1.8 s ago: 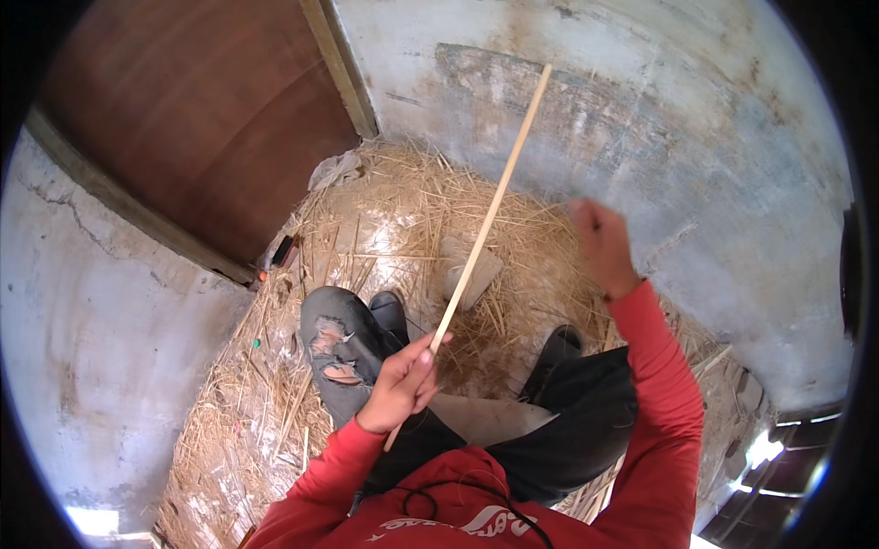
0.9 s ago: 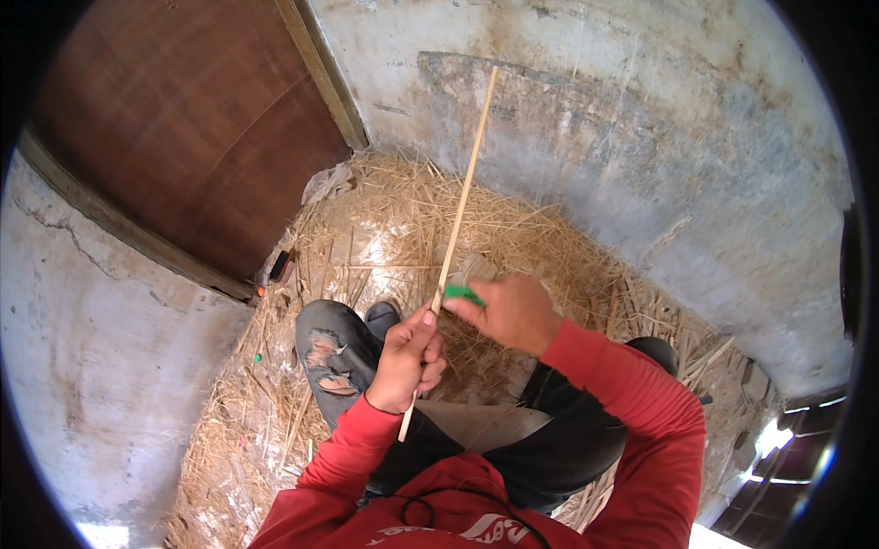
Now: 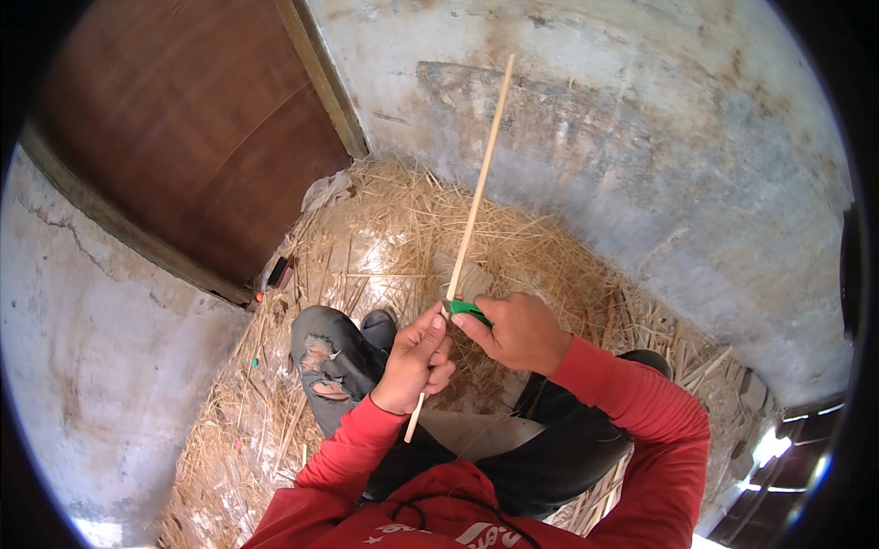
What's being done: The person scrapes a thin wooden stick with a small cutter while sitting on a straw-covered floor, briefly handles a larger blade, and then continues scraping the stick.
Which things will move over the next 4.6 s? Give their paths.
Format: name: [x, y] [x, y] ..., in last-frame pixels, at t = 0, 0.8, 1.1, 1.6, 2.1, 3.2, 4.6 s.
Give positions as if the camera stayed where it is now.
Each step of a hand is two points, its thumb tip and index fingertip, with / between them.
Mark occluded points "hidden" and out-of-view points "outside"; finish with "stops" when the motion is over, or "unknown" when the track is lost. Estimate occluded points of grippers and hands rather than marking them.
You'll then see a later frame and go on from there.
thin wooden stick: [464, 247] [456, 326] [435, 335] [466, 316] [452, 327] [404, 369] [418, 329]
green utility cutter: [468, 310] [569, 190] [569, 194] [569, 202] [532, 227] hidden [459, 286]
left hand: [439, 318]/[457, 299] [385, 412]/[410, 404] [359, 434]/[381, 422] [387, 418]/[409, 413] [442, 336]/[465, 335] [391, 384]/[405, 396] [419, 323]/[439, 320]
right hand: [459, 322]/[489, 323] [562, 191]/[574, 214] [631, 172]/[629, 190] [539, 190]/[535, 200] [503, 218]/[503, 235] [624, 167]/[623, 188] [452, 284]/[473, 289]

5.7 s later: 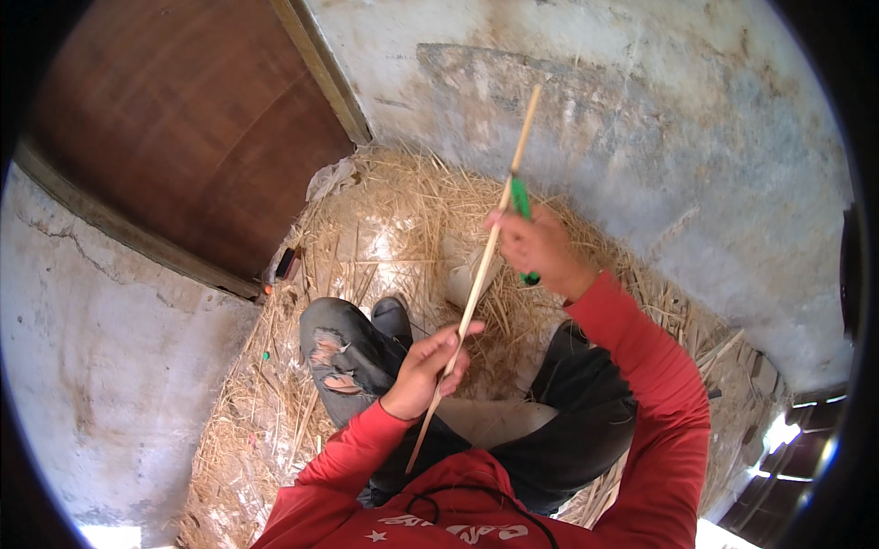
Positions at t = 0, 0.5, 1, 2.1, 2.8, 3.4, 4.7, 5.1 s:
thin wooden stick: [479, 280] [463, 233] [451, 210] [451, 248] [451, 267] [477, 311] [465, 191] [452, 218]
green utility cutter: [523, 217] [494, 247] [480, 283] [457, 296] [465, 267] [631, 145] [470, 212] [509, 170]
left hand: [455, 338]/[477, 326] [436, 329]/[451, 315] [435, 309]/[442, 288] [432, 324]/[442, 308] [431, 339]/[444, 337] [385, 433]/[400, 419] [432, 263]/[429, 247] [412, 292]/[414, 273]
right hand: [498, 217]/[487, 230] [489, 253]/[501, 265] [469, 295]/[480, 290] [449, 305]/[483, 308] [464, 276]/[486, 285] [622, 148]/[627, 171] [461, 218]/[481, 229] [506, 172]/[518, 189]

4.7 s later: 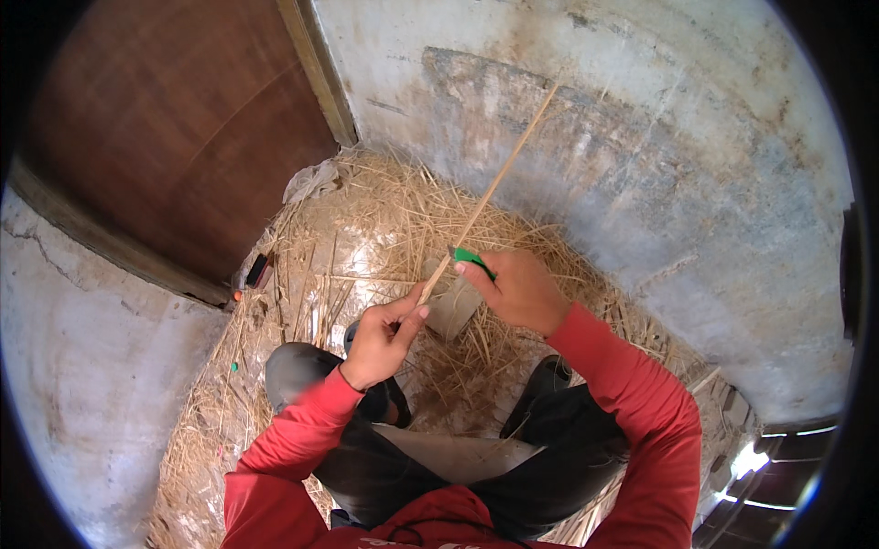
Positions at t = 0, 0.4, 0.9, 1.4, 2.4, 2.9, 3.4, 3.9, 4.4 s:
thin wooden stick: [466, 232] [448, 262] [376, 227] [452, 217] [458, 277] [464, 250] [488, 318] [459, 294] [488, 272]
green utility cutter: [471, 261] [513, 208] [500, 238] [482, 281] [655, 215] [462, 311] [569, 224] [549, 232] [521, 243]
left hand: [423, 313]/[419, 291] [399, 343]/[401, 319] [345, 339]/[360, 316] [420, 306]/[433, 282] [398, 366]/[418, 342] [434, 325]/[446, 292] [437, 387]/[454, 355] [400, 382]/[423, 359] [442, 354]/[467, 338]
right hand: [462, 270]/[480, 278] [511, 211]/[519, 227] [656, 215]/[652, 249] [473, 290]/[487, 294] [649, 221]/[646, 243] [457, 323]/[478, 324] [572, 227]/[581, 251] [658, 219]/[645, 243] [493, 255]/[500, 264]

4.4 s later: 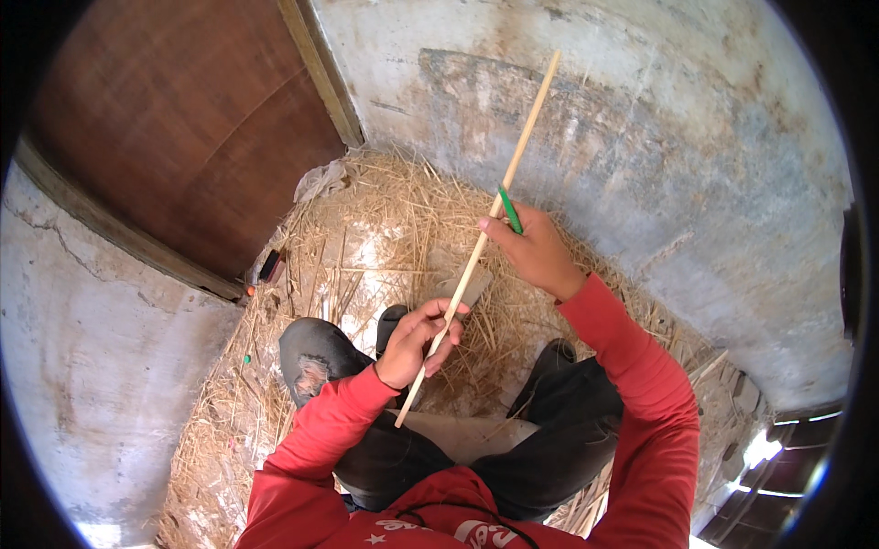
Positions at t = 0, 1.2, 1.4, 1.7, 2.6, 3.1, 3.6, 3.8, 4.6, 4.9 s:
thin wooden stick: [482, 240] [444, 237] [440, 245] [470, 344] [453, 248] [459, 297] [446, 278] [437, 265] [459, 345] [403, 303]
green utility cutter: [511, 213] [449, 287] [464, 248] [462, 260] [454, 301] [515, 204] [465, 286] [440, 315] hidden hidden
left hand: [442, 318]/[466, 303] [424, 303]/[430, 277] [421, 315]/[428, 291] [395, 419]/[411, 399] [430, 306]/[450, 292] [426, 352]/[446, 345] [417, 341]/[436, 328] [414, 329]/[430, 315] [365, 433]/[384, 422] [359, 408]/[379, 392]
right hand: [484, 223]/[493, 234] [440, 297]/[466, 288] [466, 255]/[476, 245] [641, 181]/[640, 195] [447, 313]/[464, 314] [512, 219]/[527, 244] [457, 296]/[479, 304] [432, 327]/[463, 329] [634, 176]/[633, 197] [622, 177]/[620, 204]

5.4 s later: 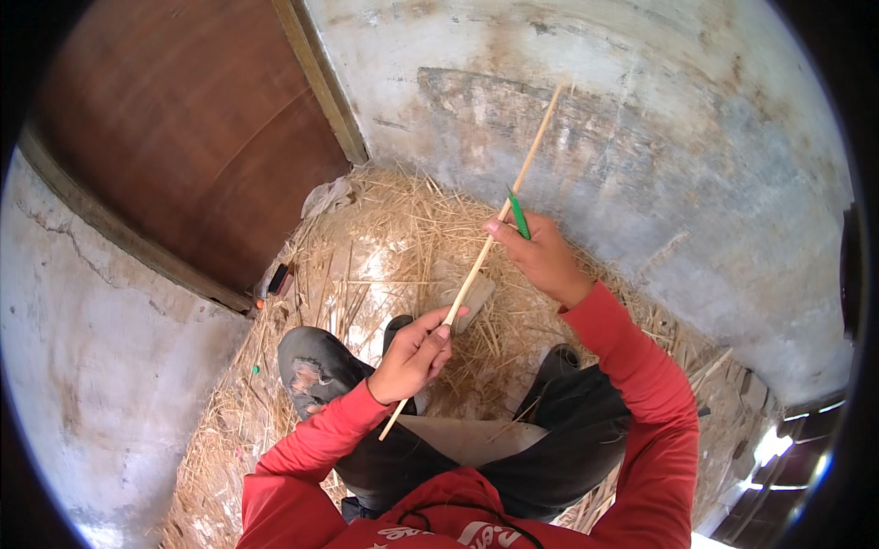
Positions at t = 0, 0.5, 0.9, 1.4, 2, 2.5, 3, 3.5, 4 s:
thin wooden stick: [478, 264] [464, 244] [441, 258] [463, 288] [420, 275] [437, 246] [456, 313] [420, 250] [446, 252]
green utility cutter: [519, 217] [478, 277] [445, 292] [536, 207] [650, 195] [452, 290] [454, 294] [456, 299] [458, 303]
left hand: [445, 329]/[463, 310] [443, 297]/[458, 278] [428, 304]/[440, 288] [433, 339]/[448, 320] [393, 342]/[405, 324] [423, 308]/[429, 285] [426, 363]/[439, 341] [397, 324]/[416, 306] [426, 314]/[443, 291]
right hand: [493, 225]/[495, 240] [469, 286]/[482, 289] [439, 300]/[469, 304] [526, 208]/[541, 227] [646, 196]/[652, 212] [448, 297]/[467, 301] [554, 202]/[557, 216] [614, 194]/[610, 214] [455, 310]/[459, 298]

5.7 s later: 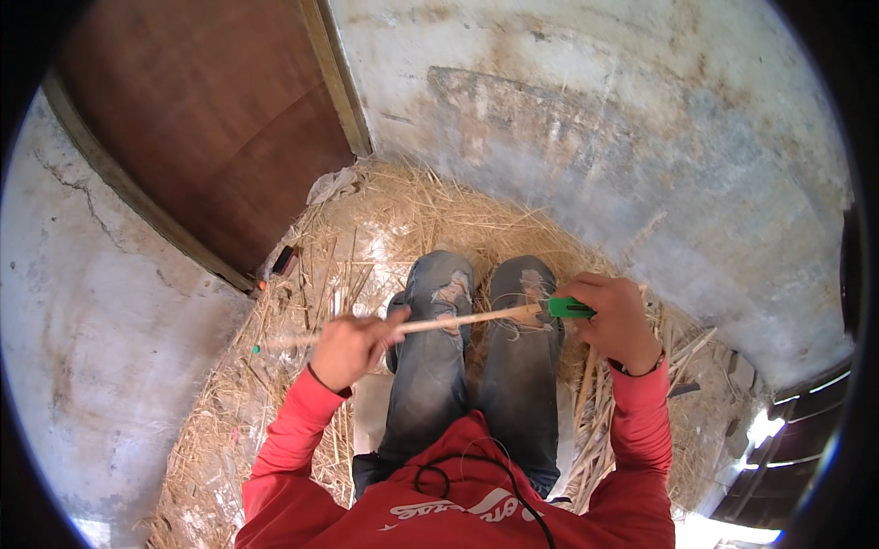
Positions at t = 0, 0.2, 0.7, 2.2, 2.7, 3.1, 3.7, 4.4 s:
thin wooden stick: [405, 328] [472, 304] [479, 266] [447, 277] [416, 301] [453, 273] [432, 273] [408, 280]
green utility cutter: [569, 307] [575, 247] [460, 330] [449, 322] [616, 187] [455, 332] [438, 318] [569, 195]
left hand: [401, 338]/[404, 310] [417, 362]/[426, 339] [435, 338]/[441, 318] [421, 354]/[421, 331] [378, 396]/[395, 381] [421, 354]/[441, 339] [407, 341]/[425, 326] [387, 359]/[407, 346]
right hand: [585, 313]/[567, 298] [565, 247]/[571, 227] [453, 340]/[471, 334] [442, 331]/[462, 328] [610, 199]/[608, 214] [450, 339]/[467, 331] [430, 324]/[456, 314] [562, 208]/[567, 226]

